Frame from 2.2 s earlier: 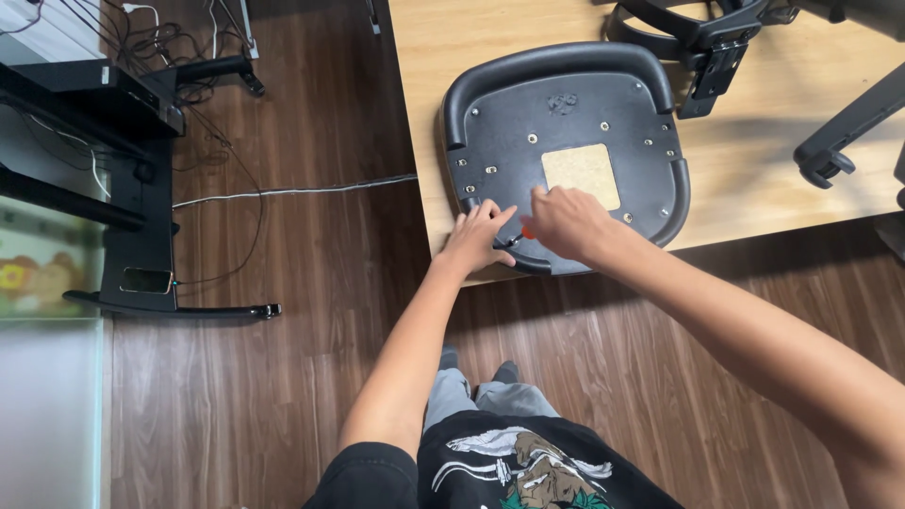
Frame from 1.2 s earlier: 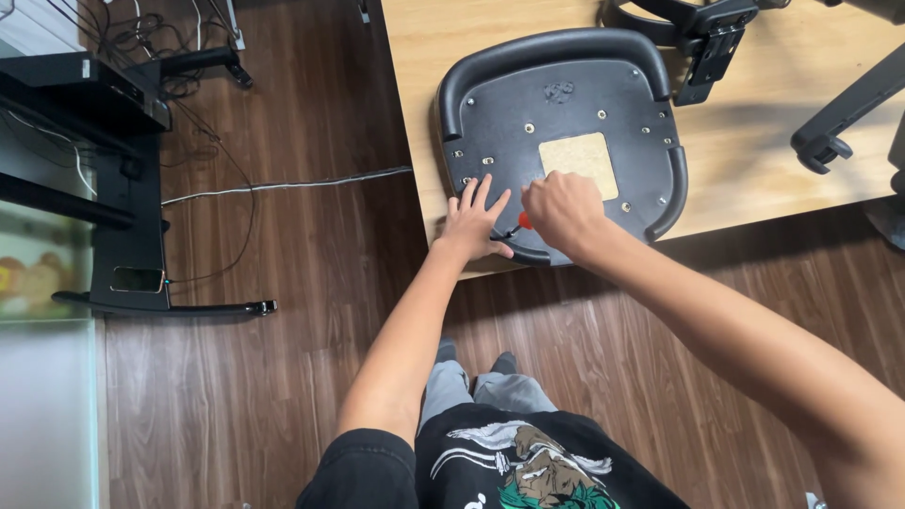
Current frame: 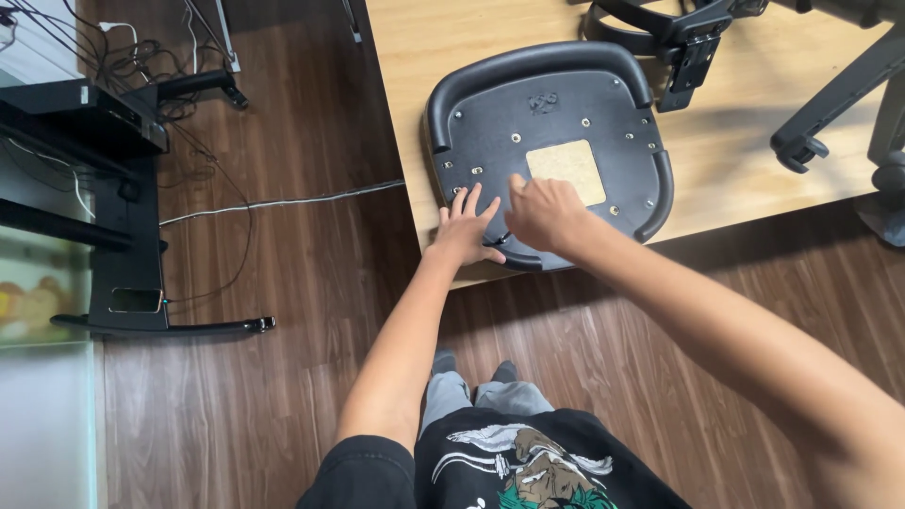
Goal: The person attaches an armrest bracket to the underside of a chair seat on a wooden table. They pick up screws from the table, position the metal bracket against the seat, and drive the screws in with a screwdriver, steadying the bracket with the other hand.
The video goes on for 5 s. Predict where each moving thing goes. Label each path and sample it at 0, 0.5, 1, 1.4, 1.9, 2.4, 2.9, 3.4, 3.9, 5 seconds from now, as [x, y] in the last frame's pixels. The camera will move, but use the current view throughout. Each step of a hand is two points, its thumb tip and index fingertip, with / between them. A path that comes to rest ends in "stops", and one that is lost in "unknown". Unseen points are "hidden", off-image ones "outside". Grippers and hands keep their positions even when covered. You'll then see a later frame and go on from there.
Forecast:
orange and blue screwdriver: [512, 226] [513, 222] [518, 230] [513, 227] [517, 228] [514, 228] [511, 228] [509, 232] [509, 235] [504, 244]
right hand: [515, 210]/[528, 197] [506, 204]/[533, 200] [515, 209]/[541, 209] [517, 205]/[532, 211] [514, 204]/[532, 207] [509, 215]/[536, 211] [523, 224]/[523, 205] [515, 230]/[515, 211] [519, 229]/[511, 206] [509, 232]/[513, 215]

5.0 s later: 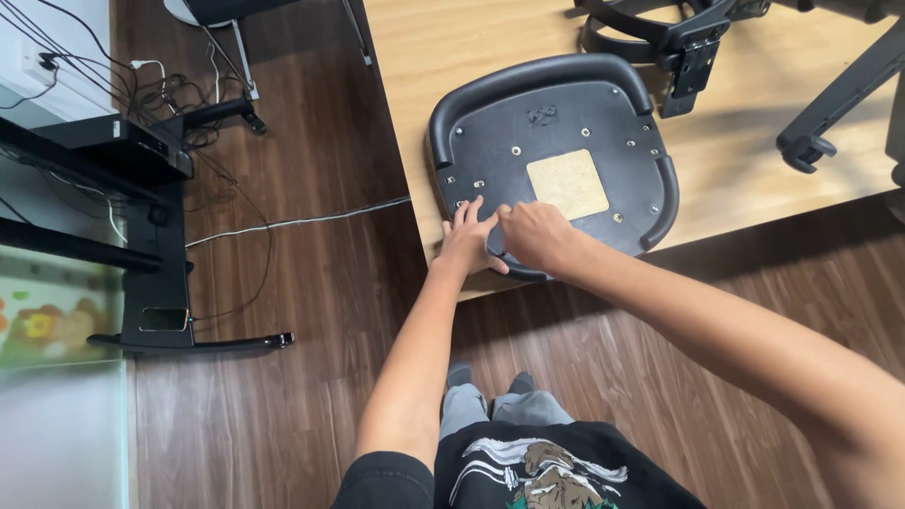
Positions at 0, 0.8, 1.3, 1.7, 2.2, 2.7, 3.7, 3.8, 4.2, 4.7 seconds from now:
orange and blue screwdriver: [506, 250] [501, 251] [513, 246] [546, 182] [616, 116] [663, 88] [681, 36] [677, 15] outside [594, 103]
black armrest with metal bracket: [673, 33] [673, 33] [673, 33] [673, 33] [673, 33] [651, 32] [627, 1] [602, 1] outside [421, 50]
left hand: [503, 278]/[503, 207] [501, 279]/[499, 211] [503, 280]/[500, 213] [521, 195]/[529, 198] [574, 120]/[565, 101] [633, 105]/[626, 70] [620, 53]/[605, 34] [601, 47]/[581, 32] [496, 35]/[475, 30] [398, 84]/[394, 84]
right hand: [510, 238]/[515, 221] [512, 240]/[519, 240] [516, 238]/[538, 233] [551, 190]/[571, 175] [607, 154]/[613, 148] [637, 121]/[638, 115] [651, 79]/[649, 71] [647, 60]/[645, 56] [584, 18]/[583, 20] [594, 127]/[598, 118]

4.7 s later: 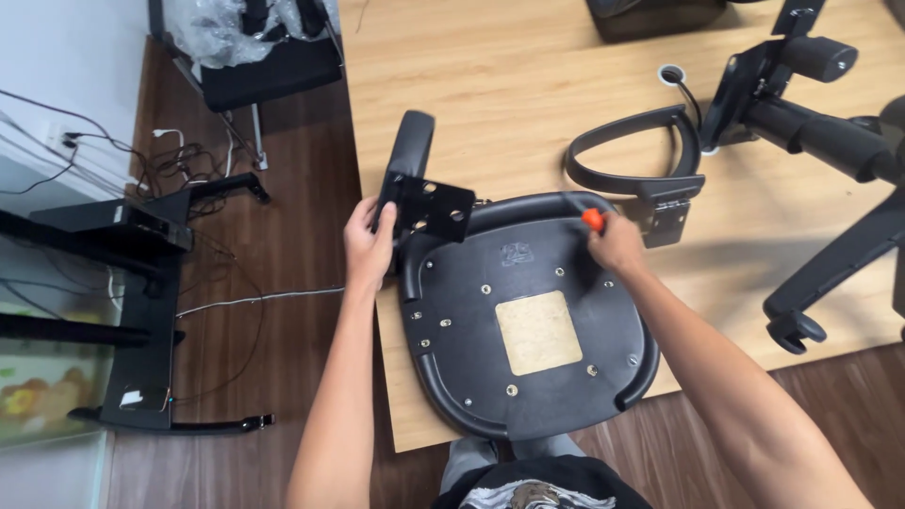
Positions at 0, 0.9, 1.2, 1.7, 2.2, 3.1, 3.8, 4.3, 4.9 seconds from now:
orange and blue screwdriver: [593, 218] [640, 280] [646, 284] [666, 295] stops
black chair seat: [529, 314] [529, 314] [529, 314] [540, 308] [542, 324] [548, 311] [545, 316] [548, 315] [555, 312]
black armrest with metal bracket: [410, 194] [436, 194] [426, 194] [395, 230] [389, 268] [397, 290] [399, 292] [401, 287] [407, 297]
left hand: [392, 205]/[390, 198] [417, 203]/[406, 188] [407, 202]/[402, 189] [379, 231]/[394, 225] [374, 264]/[392, 264] [381, 277]/[399, 282] [395, 285]/[407, 291] [390, 289]/[406, 293] [398, 298]/[398, 283]
right hand: [594, 230]/[600, 219] [638, 294]/[645, 292] [596, 246]/[604, 228] [428, 369]/[417, 343] [437, 397]/[420, 351] [484, 304]/[482, 283] [503, 235]/[502, 196] [498, 241]/[491, 213] [521, 229]/[499, 201]

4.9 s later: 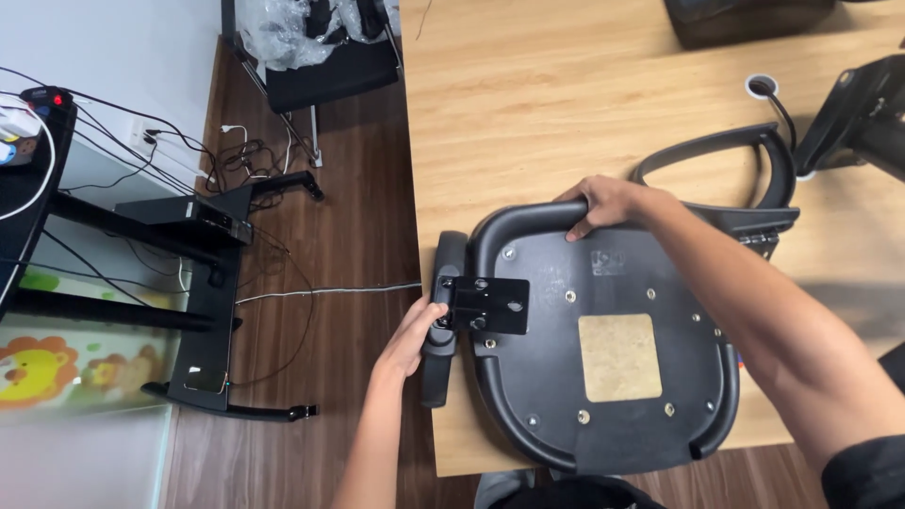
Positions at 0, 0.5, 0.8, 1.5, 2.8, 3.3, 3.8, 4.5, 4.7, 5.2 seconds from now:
black chair seat: [605, 336] [597, 346] [592, 349] [550, 329] [505, 327] [595, 337] [603, 321] [605, 342] [605, 346] [598, 341]
black armrest with metal bracket: [450, 308] [448, 319] [442, 322] [405, 326] [361, 324] [458, 309] [467, 295] [448, 304] [442, 288] [452, 258]
left hand: [441, 307]/[442, 289] [460, 331]/[462, 295] [473, 330]/[460, 296] [433, 330]/[420, 303] [386, 323]/[376, 300] [480, 329]/[472, 289] [493, 300]/[481, 274] [476, 316]/[466, 294] [473, 293]/[462, 275] [483, 269]/[466, 245]
right hand: [573, 242]/[552, 210] [583, 247]/[556, 210] [581, 250]/[554, 209] [531, 240]/[507, 197] [598, 244]/[601, 246] [692, 261]/[688, 260] [700, 260]/[701, 264] [687, 259]/[695, 257] [686, 262]/[687, 257] [549, 226]/[546, 203]

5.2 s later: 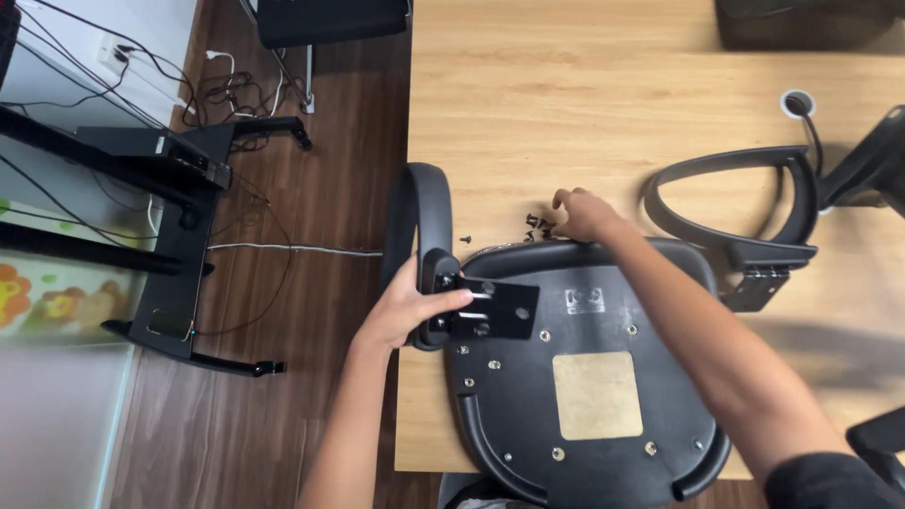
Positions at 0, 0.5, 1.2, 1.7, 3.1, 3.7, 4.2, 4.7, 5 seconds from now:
black armrest with metal bracket: [436, 276] [442, 263] [444, 270] [441, 266] [439, 269] [451, 275] [439, 293] [417, 344] [419, 355]
small black screw: hidden hidden hidden hidden hidden [589, 192] [517, 271] [478, 322] [471, 350]
left hand: [468, 297]/[454, 259] [473, 284]/[462, 255] [471, 292]/[464, 257] [466, 286]/[458, 250] [465, 289]/[457, 257] [481, 293]/[472, 248] [471, 293]/[459, 269] [445, 335]/[436, 323] [454, 355]/[443, 334]
right hand: [553, 230]/[553, 202] [533, 229]/[527, 210] [523, 244]/[535, 234] [541, 205]/[553, 211] [484, 233]/[484, 224] [590, 191]/[594, 192] [532, 271]/[520, 260] [486, 325]/[479, 317] [476, 363]/[471, 348]

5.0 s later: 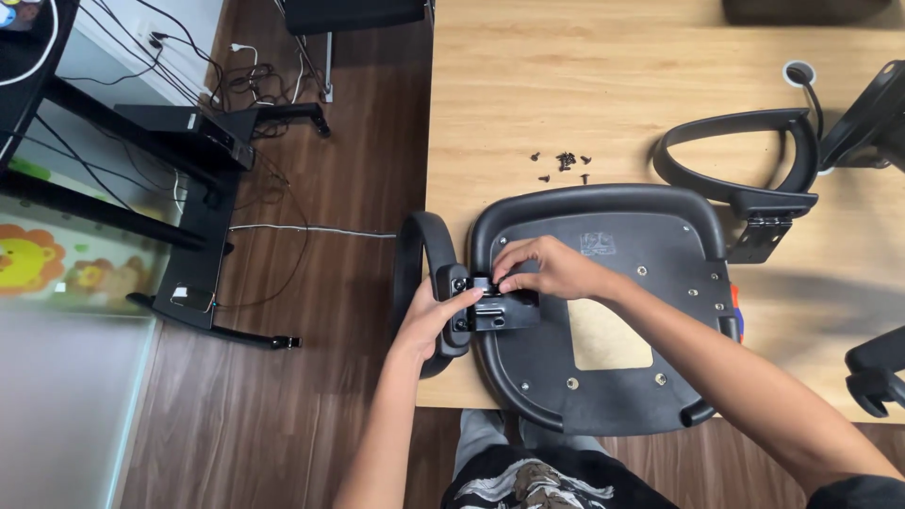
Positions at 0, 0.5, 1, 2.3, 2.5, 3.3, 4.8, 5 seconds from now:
black chair seat: [604, 310] [604, 310] [593, 305] [594, 300] [589, 292] [601, 293] stops
black armrest with metal bracket: [445, 296] [443, 298] [430, 306] [432, 302] [441, 287] [448, 274] [445, 267] [453, 271]
small black screw: [495, 287] [491, 293] [478, 294] [482, 291] [492, 284] [505, 263] stops
left hand: [479, 293]/[467, 278] [475, 302]/[466, 282] [463, 301]/[454, 296] [459, 299]/[453, 281] [470, 292]/[462, 270] [479, 268]/[471, 255] [475, 258]/[466, 243] [482, 263]/[473, 248]
right hand: [502, 293]/[496, 281] [493, 299]/[491, 281] [486, 236]/[483, 195] [527, 217]/[518, 181] [536, 204]/[525, 160] [561, 196]/[550, 142] [668, 192]/[672, 187] [717, 280]/[731, 286]

